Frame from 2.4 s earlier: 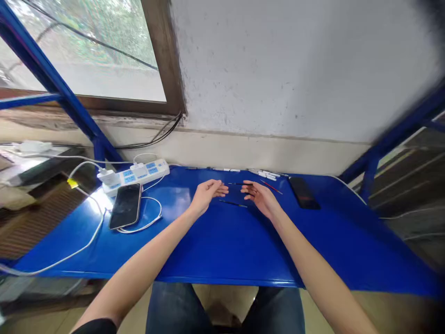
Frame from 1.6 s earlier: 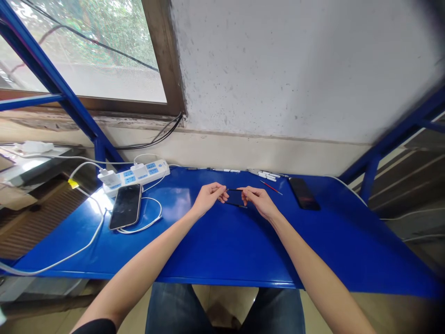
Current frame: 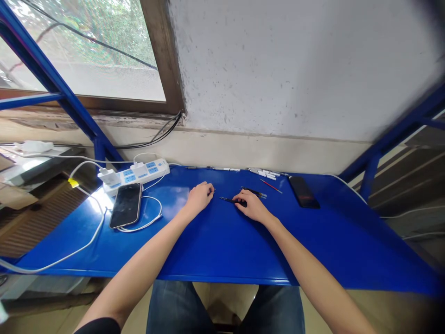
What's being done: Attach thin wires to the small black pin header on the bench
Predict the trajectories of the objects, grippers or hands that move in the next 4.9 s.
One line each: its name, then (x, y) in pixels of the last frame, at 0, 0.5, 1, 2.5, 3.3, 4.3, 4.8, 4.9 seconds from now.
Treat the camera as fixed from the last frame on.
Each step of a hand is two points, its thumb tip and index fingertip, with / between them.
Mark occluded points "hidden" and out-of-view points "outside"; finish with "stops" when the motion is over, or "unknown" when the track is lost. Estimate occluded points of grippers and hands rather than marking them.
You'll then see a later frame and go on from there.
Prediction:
thin black wire: hidden hidden (252, 191) (248, 189) (239, 188) (236, 187) (235, 193) (235, 194)
left hand: (211, 192)/(214, 193) (216, 192)/(218, 194) (216, 190)/(218, 192) (222, 183)/(220, 188) (223, 185)/(221, 185) (227, 186)/(224, 187) (229, 191)/(227, 193) (228, 190)/(227, 190)
right hand: (236, 203)/(232, 201) (238, 204)/(232, 201) (251, 192)/(247, 190) (246, 189)/(246, 193) (249, 187)/(245, 187) (249, 187)/(241, 185) (239, 198)/(234, 195) (239, 197)/(234, 196)

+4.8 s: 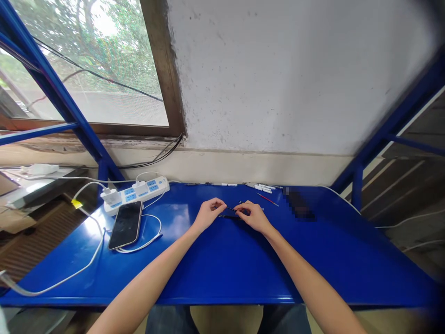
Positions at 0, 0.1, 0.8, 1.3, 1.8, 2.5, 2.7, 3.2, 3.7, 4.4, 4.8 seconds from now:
thin black wire: hidden hidden hidden hidden (251, 204) (250, 205) (248, 205) (243, 202) (239, 199) (234, 201) (233, 202)
left hand: (227, 205)/(225, 208) (226, 204)/(226, 205) (210, 208)/(213, 205) (210, 208)/(212, 208) (212, 205)/(215, 207) (217, 204)/(220, 206) (218, 204)/(221, 204) (221, 198)/(221, 203) (221, 198)/(220, 205) (225, 202)/(223, 201) (226, 203)/(225, 202)
right hand: (237, 212)/(233, 210) (237, 212)/(232, 211) (240, 212)/(234, 212) (236, 219)/(231, 216) (249, 204)/(244, 203) (249, 208)/(249, 209) (247, 206)/(247, 209) (245, 201)/(244, 203) (249, 197)/(244, 197) (246, 199)/(240, 199) (245, 201)/(238, 200)

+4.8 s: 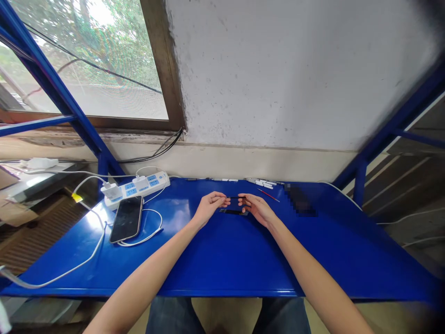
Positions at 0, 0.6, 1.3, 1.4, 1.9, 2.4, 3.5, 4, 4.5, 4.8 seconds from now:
thin black wire: (234, 198) (232, 204) (234, 206) (234, 206) (232, 210) hidden hidden hidden hidden hidden
thin black wire: hidden hidden (256, 202) (256, 202) (256, 202) hidden (246, 191) (246, 191) (236, 194) (235, 195)
left hand: (227, 198)/(226, 198) (227, 199)/(225, 205) (210, 200)/(214, 197) (210, 200)/(214, 198) (212, 200)/(215, 200) (212, 199)/(214, 201) (218, 191)/(216, 199) (220, 193)/(219, 195) (223, 195)/(220, 194) (225, 196)/(221, 195)
right hand: (246, 197)/(239, 196) (238, 207)/(236, 207) (242, 207)/(236, 207) (239, 208)/(234, 207) (237, 213)/(231, 210) (245, 202)/(240, 200) (251, 194)/(250, 196) (251, 193)/(250, 194) (250, 193)/(246, 192) (249, 194)/(244, 193)

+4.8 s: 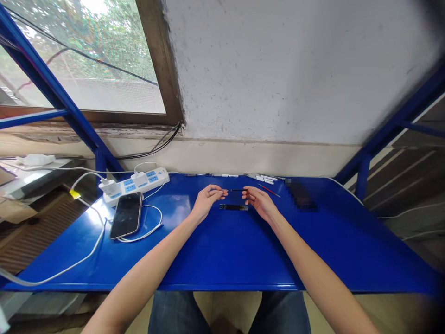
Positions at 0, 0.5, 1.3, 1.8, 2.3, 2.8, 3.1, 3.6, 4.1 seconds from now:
thin black wire: (235, 190) (233, 195) (234, 200) (232, 204) hidden hidden hidden hidden hidden
left hand: (225, 191)/(221, 190) (225, 192)/(224, 195) (213, 198)/(217, 196) (213, 198)/(218, 198) (220, 201)/(226, 198) (222, 200)/(228, 198) (227, 205)/(229, 194) (228, 210)/(229, 196) (217, 201)/(214, 190)
right hand: (249, 189)/(244, 188) (240, 197)/(237, 196) (243, 202)/(237, 202) (238, 209)/(235, 205) (240, 204)/(237, 200) (240, 204)/(237, 199) (237, 204)/(234, 196) (230, 212)/(229, 197) (238, 204)/(240, 191)

